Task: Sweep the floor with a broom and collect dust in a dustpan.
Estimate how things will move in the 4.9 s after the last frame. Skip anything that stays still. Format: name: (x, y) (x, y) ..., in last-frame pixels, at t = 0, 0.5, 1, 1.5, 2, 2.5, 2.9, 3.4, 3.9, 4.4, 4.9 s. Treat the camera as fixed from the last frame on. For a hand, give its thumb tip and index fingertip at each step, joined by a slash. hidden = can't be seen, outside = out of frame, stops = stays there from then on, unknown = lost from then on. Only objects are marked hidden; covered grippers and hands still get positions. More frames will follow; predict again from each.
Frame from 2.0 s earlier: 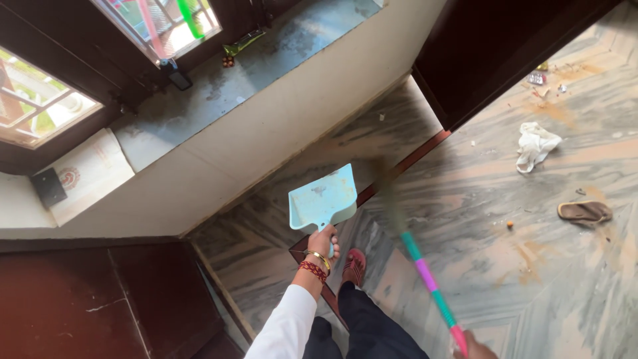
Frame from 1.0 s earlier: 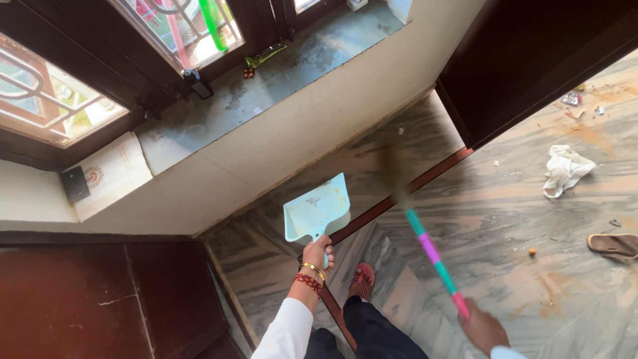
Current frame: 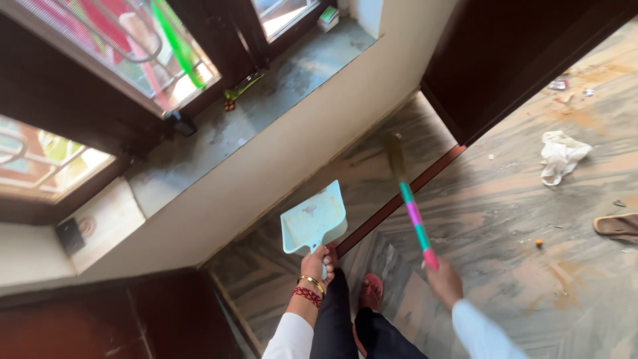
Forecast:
light blue plastic dustpan: (314, 221) (328, 170) (316, 159) (319, 149) (320, 152) (327, 143) (327, 142) (332, 147) (336, 148) (353, 134) (370, 134)
grass broom with pink and green handle: (406, 192) (377, 181) (382, 168) (371, 142) (382, 123) (414, 103) (400, 108) (397, 132) (412, 145) (429, 153) (374, 219)
left hand: (326, 249)/(325, 252) (330, 200)/(329, 204) (316, 186)/(314, 189) (317, 175)/(315, 177) (316, 176)/(314, 179) (322, 168)/(321, 169) (323, 164)/(321, 167) (328, 169)/(326, 171) (333, 170)/(332, 173) (347, 157)/(345, 161) (361, 156)/(358, 159)
right hand: (423, 264)/(428, 265) (386, 249)/(385, 255) (375, 243)/(375, 246) (366, 213)/(367, 217) (372, 186)/(373, 188) (394, 152)/(394, 156) (386, 170)/(390, 173) (371, 184)/(373, 189) (370, 188)/(374, 191) (412, 185)/(411, 189) (399, 274)/(399, 276)

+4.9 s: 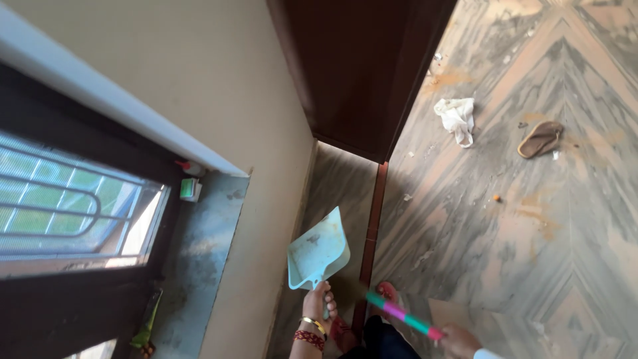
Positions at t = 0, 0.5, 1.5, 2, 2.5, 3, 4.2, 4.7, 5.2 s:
light blue plastic dustpan: (318, 253) (328, 254) (362, 242) (389, 225) (404, 200) (413, 167) (424, 164) (415, 156) (455, 164)
grass broom with pink and green handle: (376, 300) (436, 207) (446, 227) (481, 247) (507, 271) (410, 261) (453, 273) (438, 185) (551, 302)
left hand: (326, 284)/(325, 288) (335, 284)/(334, 288) (368, 275)/(366, 280) (388, 260)/(385, 263) (390, 225)/(386, 224) (395, 189)/(391, 189) (400, 184)/(397, 184) (394, 177)/(389, 178) (432, 182)/(425, 185)
right hand: (438, 343)/(439, 343) (463, 284)/(468, 275) (491, 313)/(492, 299) (518, 315)/(520, 324) (449, 347)/(445, 352) (367, 275)/(367, 275) (410, 302)/(409, 306) (428, 243)/(435, 244) (485, 327)/(487, 335)

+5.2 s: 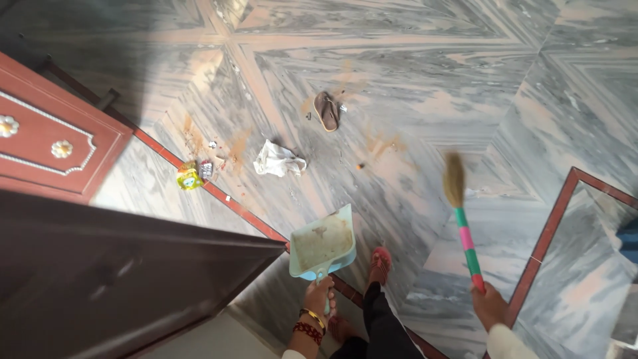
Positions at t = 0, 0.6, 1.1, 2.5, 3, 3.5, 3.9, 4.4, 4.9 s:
light blue plastic dustpan: (322, 245) (324, 209) (318, 205) (321, 198) (329, 170) (303, 172) (302, 153) (321, 142) (325, 115)
grass broom with pink and green handle: (461, 216) (357, 223) (353, 194) (350, 178) (439, 157) (332, 159) (335, 153) (439, 129) (377, 99)
crumpled white plastic bag: (278, 161) (278, 161) (278, 161) (260, 150) (254, 142) (254, 142) (242, 139) (247, 154) (247, 154)
brown flip-flop: (327, 111) (327, 111) (327, 111) (327, 111) (327, 111) (316, 106) (306, 101) stops
left hand: (331, 277)/(330, 283) (335, 239)/(335, 243) (330, 233)/(330, 237) (336, 224)/(335, 228) (339, 196)/(339, 202) (315, 197)/(315, 202) (312, 179)/(312, 184) (327, 166)/(327, 171) (335, 136)/(336, 143)
right hand: (469, 284)/(474, 280) (387, 255)/(387, 251) (440, 236)/(434, 222) (426, 214)/(417, 199) (460, 212)/(463, 208) (371, 192)/(369, 186) (395, 189)/(395, 176) (448, 187)/(458, 181) (411, 135)/(413, 131)

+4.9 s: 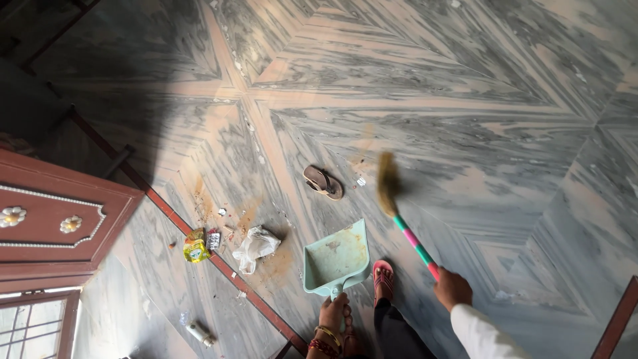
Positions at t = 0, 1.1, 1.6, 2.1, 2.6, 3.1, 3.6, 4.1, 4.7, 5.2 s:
light blue plastic dustpan: (336, 260) (285, 274) (305, 260) (302, 264) (290, 260) (307, 240) (297, 242) (303, 232) (307, 203) (294, 190)
grass broom with pink and green handle: (400, 222) (269, 251) (406, 217) (397, 246) (325, 256) (482, 241) (393, 199) (345, 220) (451, 182) (338, 183)
crumpled white plastic bag: (255, 247) (200, 293) stops
brown flip-flop: (323, 182) (226, 273) stops
left hand: (345, 294)/(346, 300) (306, 303)/(309, 305) (322, 291)/(324, 293) (321, 293)/(323, 295) (307, 287)/(310, 291) (323, 267)/(324, 271) (316, 266)/(318, 271) (324, 256)/(325, 261) (326, 227)/(327, 232) (313, 212)/(313, 217)
right hand: (438, 281)/(440, 272) (359, 279)/(350, 265) (492, 311)/(493, 286) (437, 311)/(436, 292) (413, 296)/(405, 277) (515, 322)/(514, 311) (443, 254)/(441, 241) (444, 257)/(438, 240) (473, 232)/(478, 233) (393, 215)/(386, 203)

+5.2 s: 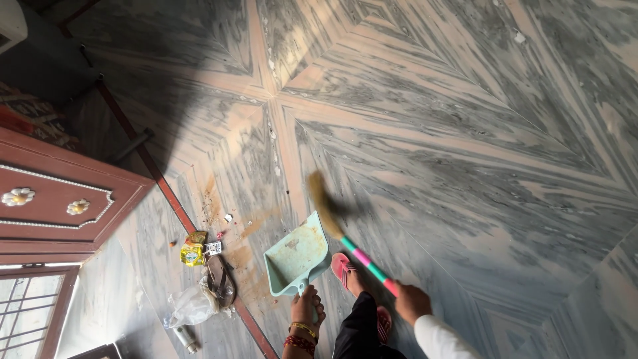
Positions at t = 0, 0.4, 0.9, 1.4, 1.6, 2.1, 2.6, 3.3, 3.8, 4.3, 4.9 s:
light blue plastic dustpan: (297, 256) (310, 252) (313, 253) (298, 221) (294, 210) (299, 195) (285, 190) (290, 157) (298, 159) (285, 161) (325, 115)
grass broom with pink and green handle: (348, 243) (356, 253) (464, 251) (332, 207) (327, 217) (447, 218) (335, 166) (443, 141) (359, 138) (314, 140) (511, 160)
left hand: (314, 286)/(313, 292) (324, 284)/(324, 288) (327, 282)/(327, 287) (315, 249)/(315, 253) (309, 237)/(309, 242) (313, 221)/(313, 224) (303, 214)/(304, 219) (308, 178)/(309, 182) (318, 177)/(319, 181) (305, 178)/(307, 182) (335, 136)/(336, 141)
right hand: (401, 296)/(395, 279) (444, 331)/(447, 310) (476, 303)/(481, 308) (380, 249)/(378, 241) (384, 243)/(380, 233) (481, 291)/(485, 281) (381, 214)/(380, 205) (455, 222)/(464, 213) (396, 189)/(397, 176) (393, 166)/(390, 156) (492, 182)/(503, 192)

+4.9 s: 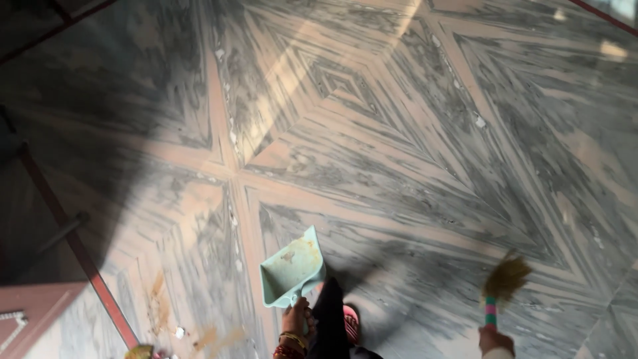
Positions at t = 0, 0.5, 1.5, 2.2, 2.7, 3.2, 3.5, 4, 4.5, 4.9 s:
light blue plastic dustpan: (293, 269) (267, 227) (284, 166) (284, 142) (285, 129) (272, 131) (257, 116) (241, 102) (244, 89) (234, 66)
grass broom with pink and green handle: (490, 301) (347, 204) (457, 212) (312, 173) (322, 137) (417, 111) (302, 112) (288, 103) (404, 79) (289, 67)
left hand: (304, 299)/(305, 304) (281, 252)/(282, 257) (296, 190)/(296, 195) (304, 159)/(305, 163) (304, 142)/(308, 147) (293, 145)/(294, 148) (277, 128)/(279, 131) (260, 113)/(262, 117) (261, 100)/(263, 104) (254, 75)/(258, 79)
right hand: (473, 329)/(484, 338) (385, 261)/(384, 250) (458, 248)/(467, 255) (354, 187)/(354, 186) (404, 163)/(400, 153) (426, 130)/(436, 136) (349, 133)/(347, 130) (361, 123)/(362, 112) (409, 98)/(419, 105) (333, 86)/(330, 83)

